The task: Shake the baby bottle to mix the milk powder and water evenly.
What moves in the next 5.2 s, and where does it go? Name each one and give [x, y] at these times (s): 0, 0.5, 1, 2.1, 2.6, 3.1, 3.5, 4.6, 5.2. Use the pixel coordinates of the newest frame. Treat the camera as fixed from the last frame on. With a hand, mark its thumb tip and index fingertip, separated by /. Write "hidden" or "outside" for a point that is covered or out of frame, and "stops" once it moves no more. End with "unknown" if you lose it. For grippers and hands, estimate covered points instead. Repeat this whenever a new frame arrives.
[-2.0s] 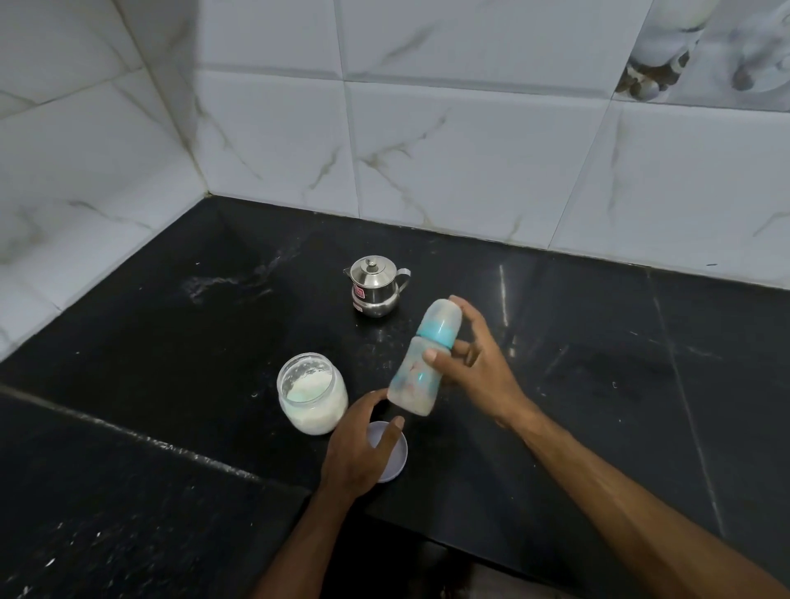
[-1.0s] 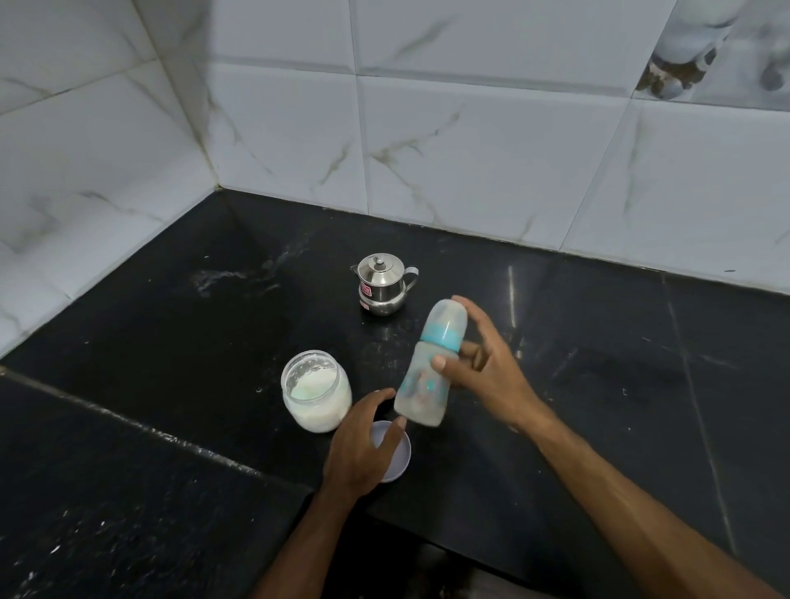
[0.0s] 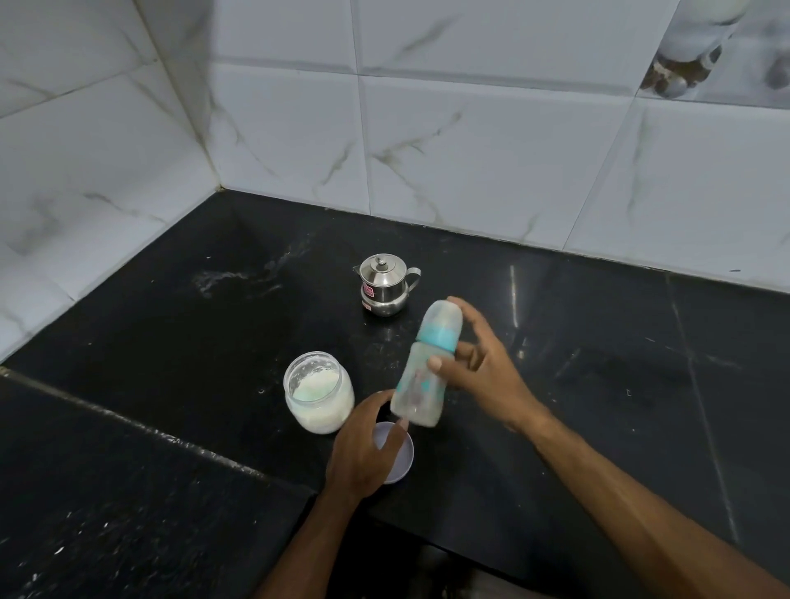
baby bottle with turquoise collar: [427, 363] [450, 322] [449, 328] [430, 350] [455, 308] [432, 338] [425, 352] [452, 321] [425, 348]
right hand: [432, 357]/[450, 301] [454, 317]/[479, 274] [453, 324]/[479, 277] [434, 347]/[453, 286] [461, 303]/[486, 263] [440, 332]/[461, 281] [429, 354]/[444, 290] [457, 313]/[481, 274] [430, 343]/[444, 287]

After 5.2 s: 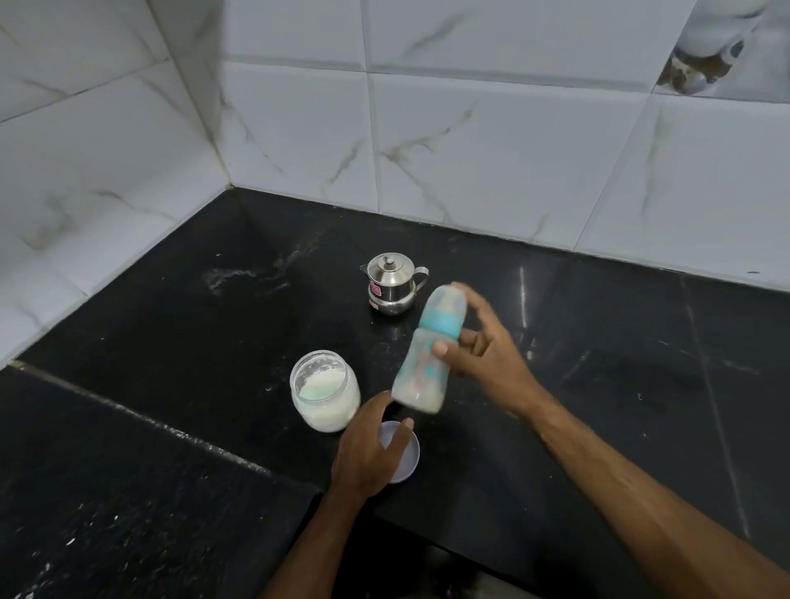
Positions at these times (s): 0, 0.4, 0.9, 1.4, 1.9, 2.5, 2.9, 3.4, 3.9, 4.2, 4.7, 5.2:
baby bottle with turquoise collar: [431, 350] [455, 319] [455, 324] [438, 345] [460, 307] [462, 310] [420, 359] [469, 291] [432, 342] [445, 323] [430, 357] [479, 290]
right hand: [437, 345]/[451, 288] [463, 313]/[483, 269] [461, 317]/[482, 276] [443, 343]/[458, 284] [464, 306]/[487, 265] [468, 306]/[492, 266] [418, 375]/[428, 295] [471, 287]/[495, 249] [434, 338]/[452, 282] [450, 316]/[471, 275] [435, 361]/[440, 294] [483, 288]/[503, 250]

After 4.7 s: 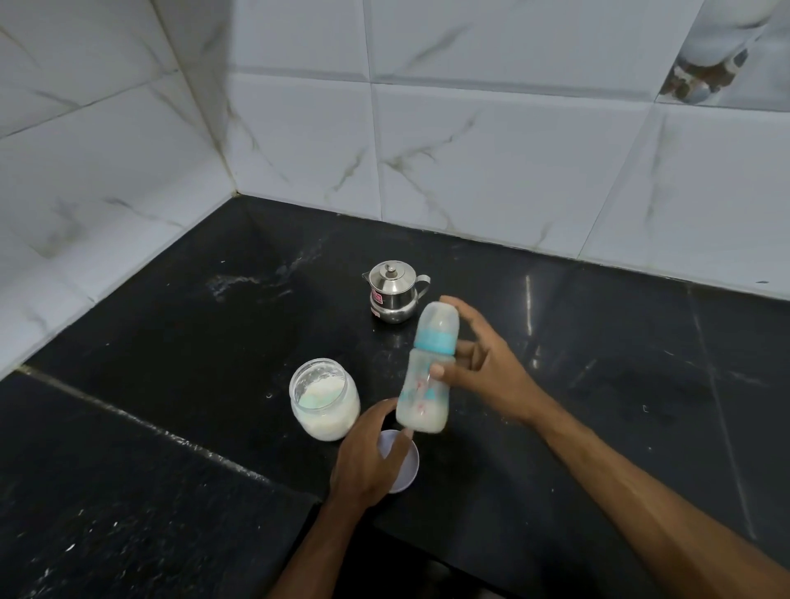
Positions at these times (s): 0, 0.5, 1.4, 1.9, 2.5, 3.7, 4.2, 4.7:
baby bottle with turquoise collar: [430, 367] [479, 300] [436, 363] [474, 306] [446, 342] [467, 312] [438, 355] [472, 307]
right hand: [434, 371]/[440, 304] [482, 297]/[504, 259] [443, 367]/[450, 297] [478, 306]/[503, 264] [450, 344]/[468, 285] [472, 310]/[498, 266] [441, 356]/[455, 294] [474, 301]/[505, 267]

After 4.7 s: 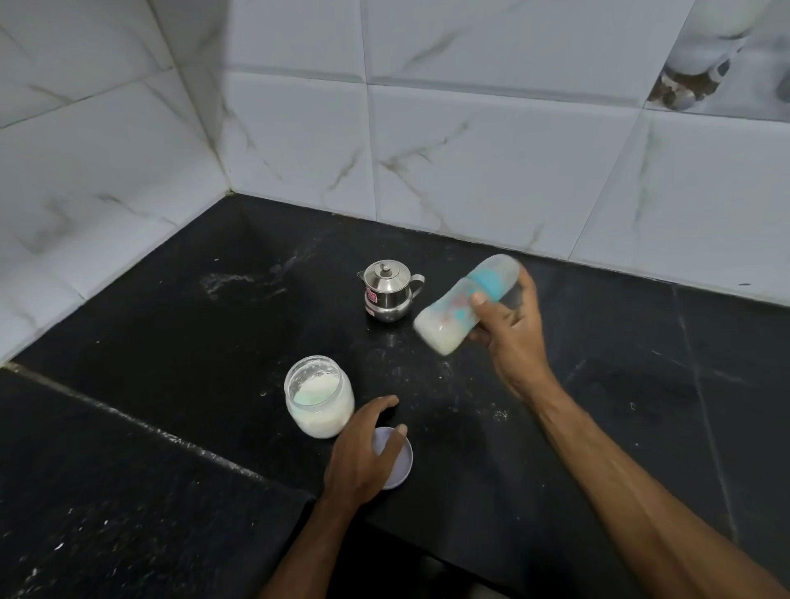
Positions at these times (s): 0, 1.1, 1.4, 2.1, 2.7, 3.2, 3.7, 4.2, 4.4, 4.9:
baby bottle with turquoise collar: [467, 305] [476, 301] [432, 345] [464, 297] [452, 303] [433, 331] [435, 327] stops
right hand: [468, 299]/[499, 266] [477, 299]/[503, 267] [435, 352]/[451, 288] [466, 295]/[491, 259] [456, 298]/[481, 258] [440, 328]/[459, 276] [442, 326]/[462, 274] stops

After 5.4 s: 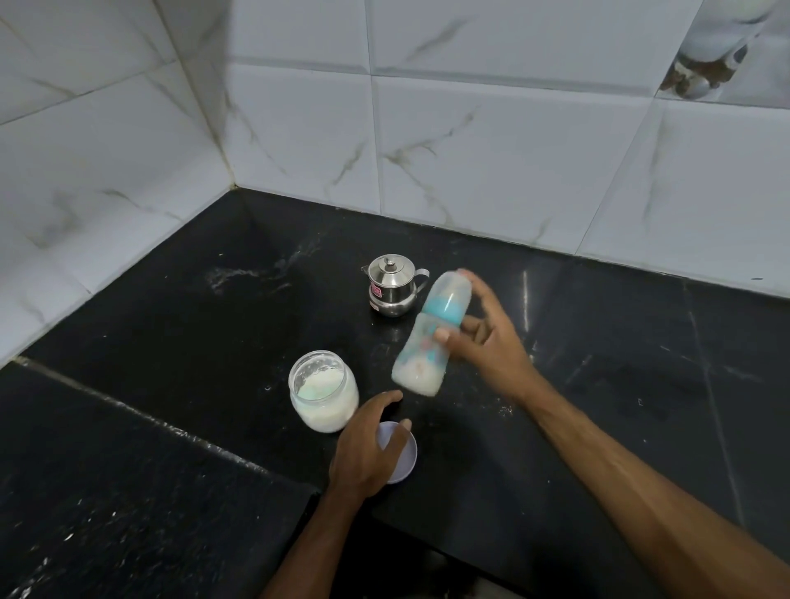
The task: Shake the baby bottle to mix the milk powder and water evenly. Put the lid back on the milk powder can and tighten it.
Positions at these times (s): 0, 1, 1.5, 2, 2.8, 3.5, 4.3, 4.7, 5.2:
baby bottle with turquoise collar: [432, 333] [429, 344] [470, 292] [424, 354] [436, 327] [401, 378] [424, 310] [422, 315] [419, 309]
left hand: [408, 420]/[397, 396] [408, 419]/[396, 396] [407, 421]/[399, 394] [408, 418]/[396, 395] [406, 420]/[398, 398] [406, 423]/[398, 403] [406, 420]/[399, 393] [408, 422]/[399, 393] [422, 468]/[404, 406]
right hand: [438, 333]/[455, 275] [434, 346]/[447, 283] [472, 291]/[496, 254] [431, 354]/[441, 291] [442, 324]/[463, 277] [404, 382]/[410, 319] [417, 326]/[432, 263] [421, 334]/[447, 279] [434, 395]/[437, 356]

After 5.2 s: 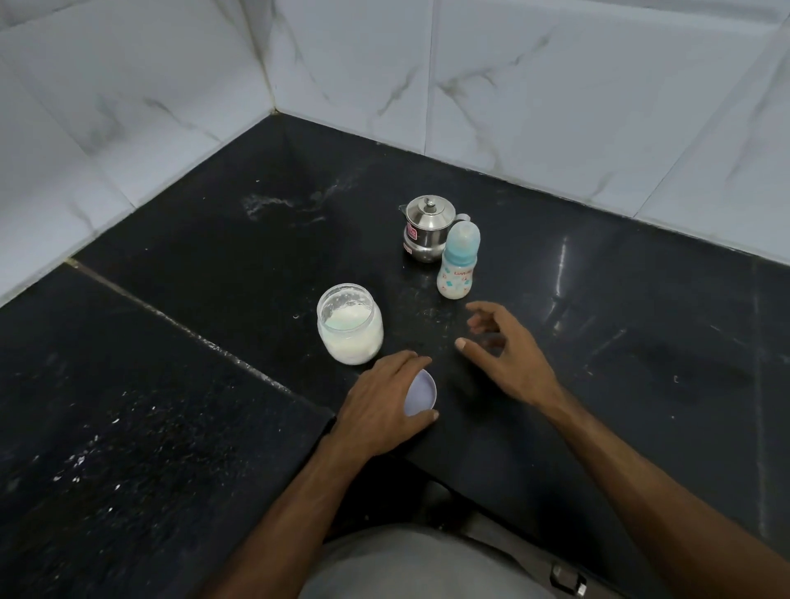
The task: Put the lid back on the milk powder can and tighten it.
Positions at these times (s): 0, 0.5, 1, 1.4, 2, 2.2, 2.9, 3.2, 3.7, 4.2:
lavender round jar lid: [417, 393] [416, 370] [422, 343] [355, 301] [333, 310] [332, 308] [333, 308] [333, 309] [321, 290] [332, 308]
left hand: [439, 409]/[428, 350] [413, 360]/[406, 335] [378, 365]/[380, 353] [354, 354]/[304, 304] [368, 343]/[311, 282] [367, 343]/[314, 281] [369, 342]/[318, 285] stops
right hand: [460, 342]/[468, 305] [425, 401]/[425, 338] [421, 373]/[423, 307] [359, 330]/[342, 268] [339, 334]/[317, 280] [331, 336]/[320, 279] [335, 332]/[318, 278] [335, 338]/[318, 279] [322, 319]/[310, 262] [330, 337]/[316, 269]

